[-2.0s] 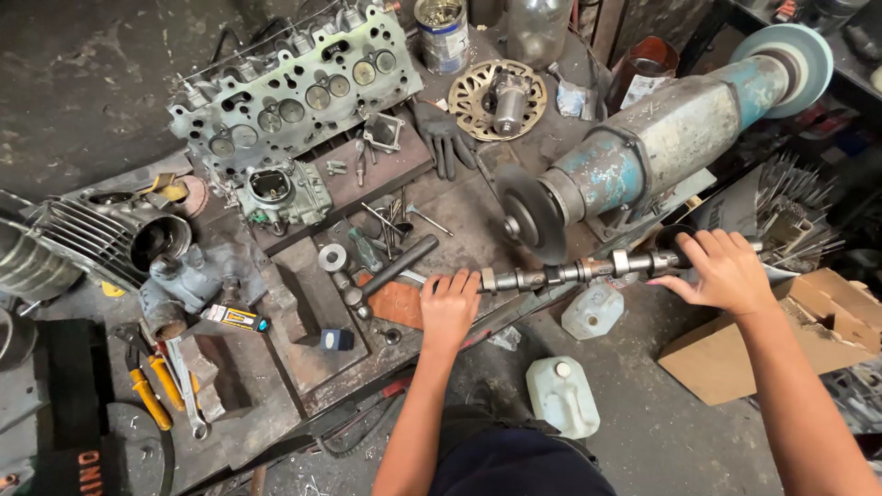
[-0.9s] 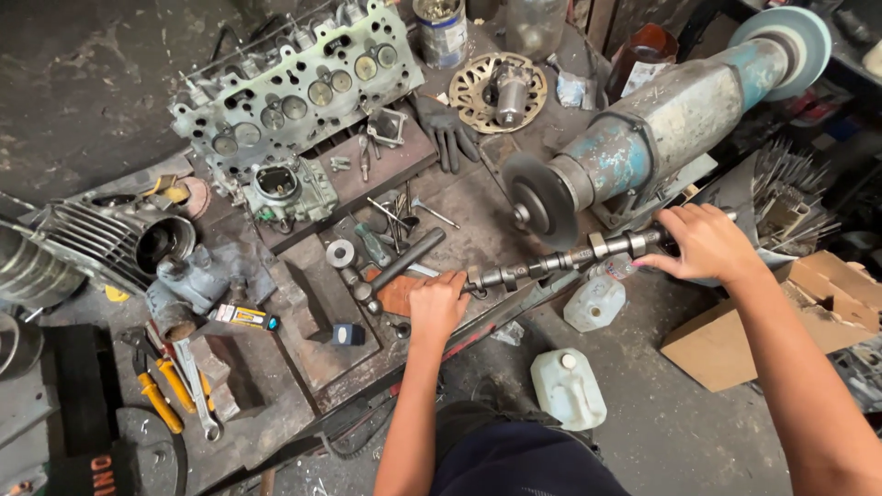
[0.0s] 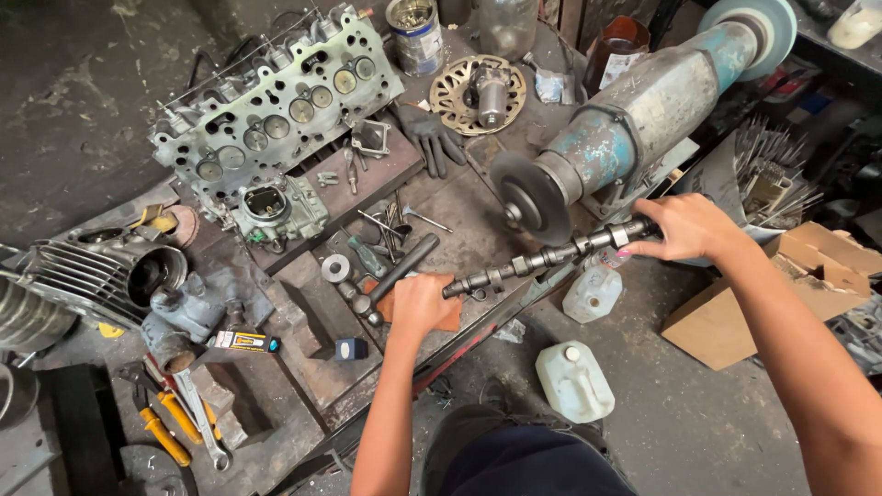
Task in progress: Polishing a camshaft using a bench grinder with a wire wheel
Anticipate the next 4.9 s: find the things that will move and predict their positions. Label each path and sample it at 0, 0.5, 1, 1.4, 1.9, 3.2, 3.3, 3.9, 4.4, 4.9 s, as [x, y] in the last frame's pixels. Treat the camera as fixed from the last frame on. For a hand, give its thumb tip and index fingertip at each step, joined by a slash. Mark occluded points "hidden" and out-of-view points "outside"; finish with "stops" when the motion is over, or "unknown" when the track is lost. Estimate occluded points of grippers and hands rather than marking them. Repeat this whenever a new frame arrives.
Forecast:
steel camshaft: [557, 256] [550, 254] [548, 255] [553, 257] [571, 274] [565, 276] [561, 275] [557, 271] stops
left hand: [459, 297]/[448, 293] [457, 300]/[447, 299] [463, 309]/[452, 304] [459, 314]/[453, 293] [482, 333]/[464, 312] [496, 333]/[488, 309] [493, 335]/[485, 318] [490, 331]/[486, 307] stops
right hand: [624, 254]/[640, 216] [617, 248]/[633, 208] [621, 242]/[634, 202] [625, 246]/[636, 203] [648, 269]/[684, 217] [628, 268]/[649, 213] [622, 265]/[643, 213] [619, 254]/[632, 205] [614, 249]/[629, 204] [611, 246]/[627, 206]

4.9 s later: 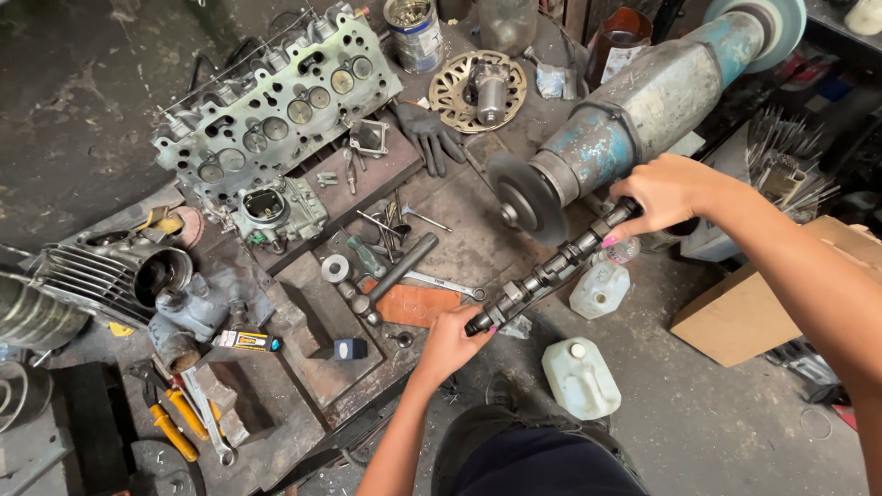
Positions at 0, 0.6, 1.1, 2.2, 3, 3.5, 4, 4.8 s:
left hand: [492, 332]/[484, 304] [493, 325]/[485, 302] [484, 337]/[483, 314] [474, 289]/[484, 270] [472, 296]/[479, 270] [470, 298]/[476, 273] [470, 301]/[476, 274] [467, 296]/[475, 282]
right hand: [609, 245]/[627, 203] [625, 253]/[651, 205] [615, 258]/[618, 210] [627, 265]/[651, 217] [619, 259]/[646, 214] [616, 252]/[637, 206] [614, 255]/[637, 208] [611, 259]/[641, 218]

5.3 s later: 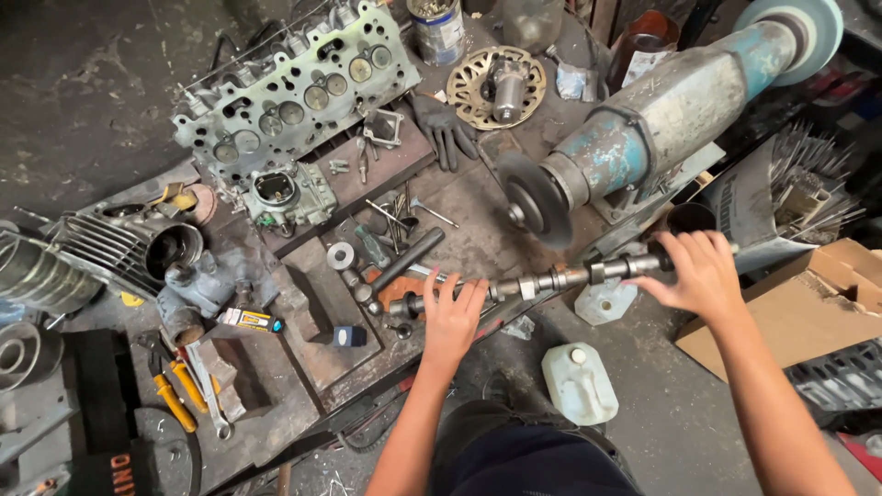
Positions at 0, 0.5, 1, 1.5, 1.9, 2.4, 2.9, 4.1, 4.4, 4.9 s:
steel camshaft: [562, 280] [571, 275] [568, 271] [569, 269] [566, 268] [571, 266] [569, 264] [572, 258] stops
left hand: [471, 288]/[482, 283] [469, 285]/[488, 267] [469, 281]/[484, 266] [476, 281]/[485, 267] [473, 283]/[482, 269] [487, 292]/[488, 268] [485, 296]/[486, 270] [492, 292]/[491, 268] [495, 292]/[494, 266] [491, 295]/[489, 271]
right hand: [630, 285]/[662, 239] [646, 273]/[672, 243] [639, 270]/[663, 236] [635, 266]/[663, 231] [631, 267]/[658, 228] [640, 263]/[664, 224] [637, 261]/[656, 220] [642, 258]/[662, 216] [645, 256]/[667, 215] [643, 255]/[658, 213]

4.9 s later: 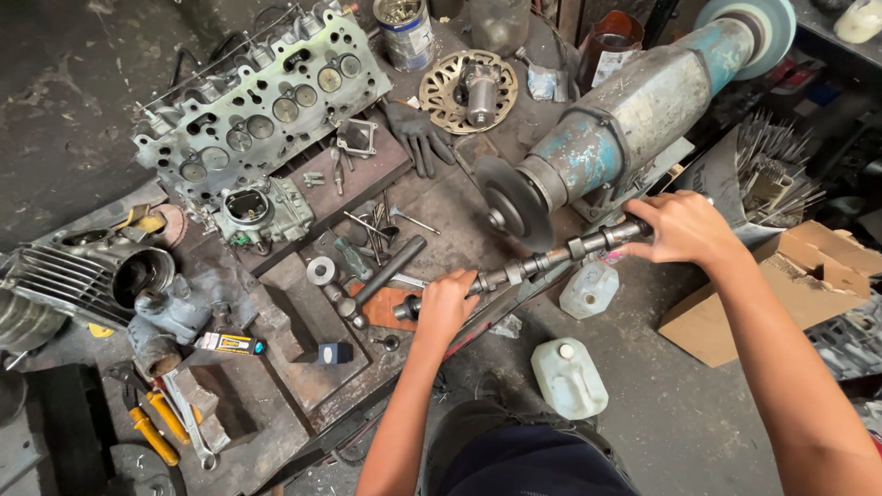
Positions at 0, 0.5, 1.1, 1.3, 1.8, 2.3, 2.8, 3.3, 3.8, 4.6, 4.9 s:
steel camshaft: [554, 256] [554, 255] [551, 255] [552, 255] [544, 276] [554, 302] [555, 281] [554, 268] [551, 266] [549, 262] [556, 266]
left hand: [475, 301]/[472, 278] [482, 297]/[478, 272] [482, 297]/[480, 284] [480, 298]/[476, 290] [463, 313]/[462, 288] [444, 307]/[454, 292] [463, 302]/[467, 290] [473, 310]/[470, 287] [475, 313]/[470, 287] [475, 309]/[468, 294] [476, 312]/[472, 285]
right hand: [621, 253]/[633, 210] [622, 251]/[636, 207] [622, 250]/[634, 203] [620, 249]/[631, 204] [604, 272]/[634, 225] [633, 297]/[674, 263] [620, 271]/[645, 234] [621, 254]/[640, 216] [614, 251]/[631, 210] [616, 256]/[638, 216] [617, 262]/[640, 213]

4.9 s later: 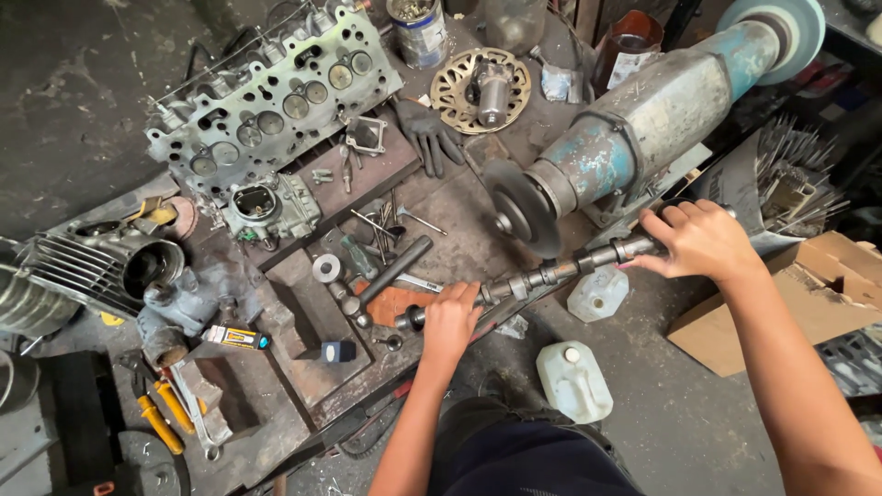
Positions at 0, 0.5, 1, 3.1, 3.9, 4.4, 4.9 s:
steel camshaft: [562, 270] [564, 297] [593, 337] [807, 487] [650, 369] [634, 320] [641, 276]
left hand: [479, 313]/[476, 286] [466, 306]/[471, 302] [472, 326]/[479, 304] [620, 476]/[601, 422] [517, 388]/[486, 341] [517, 354]/[489, 306] [536, 317]/[498, 287]
right hand: [625, 268]/[650, 219] [640, 291]/[677, 256] [717, 348]/[759, 316] unknown

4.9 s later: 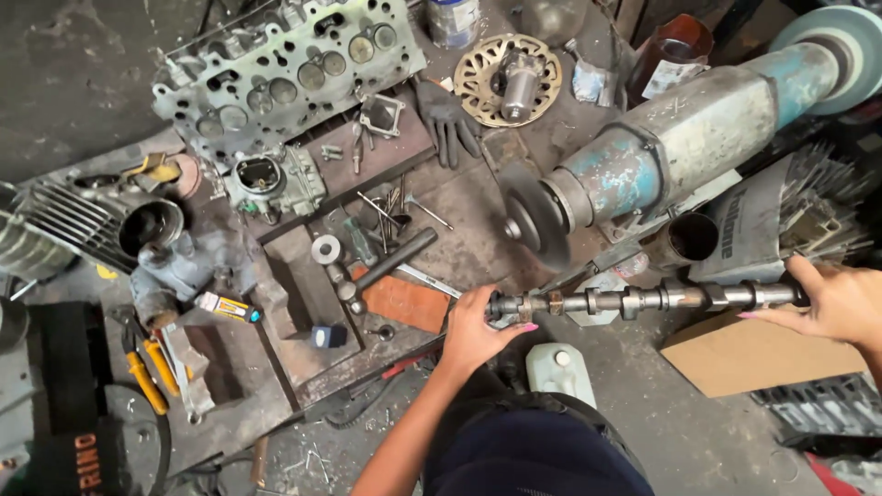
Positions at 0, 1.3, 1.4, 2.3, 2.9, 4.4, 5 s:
steel camshaft: [648, 299] [641, 262] [642, 261] [633, 255] [640, 263] [645, 267] [636, 263]
left hand: [534, 328]/[500, 291] [543, 307]/[495, 279] [542, 307]/[495, 279] [523, 306]/[481, 279] [537, 311]/[489, 275] [539, 300]/[492, 303] [530, 298]/[486, 307]
right hand: [750, 316]/[809, 279] [755, 257]/[791, 214] [755, 256]/[786, 210] [741, 251]/[784, 206] [746, 263]/[799, 225] [756, 262]/[779, 248] [744, 247]/[768, 240]

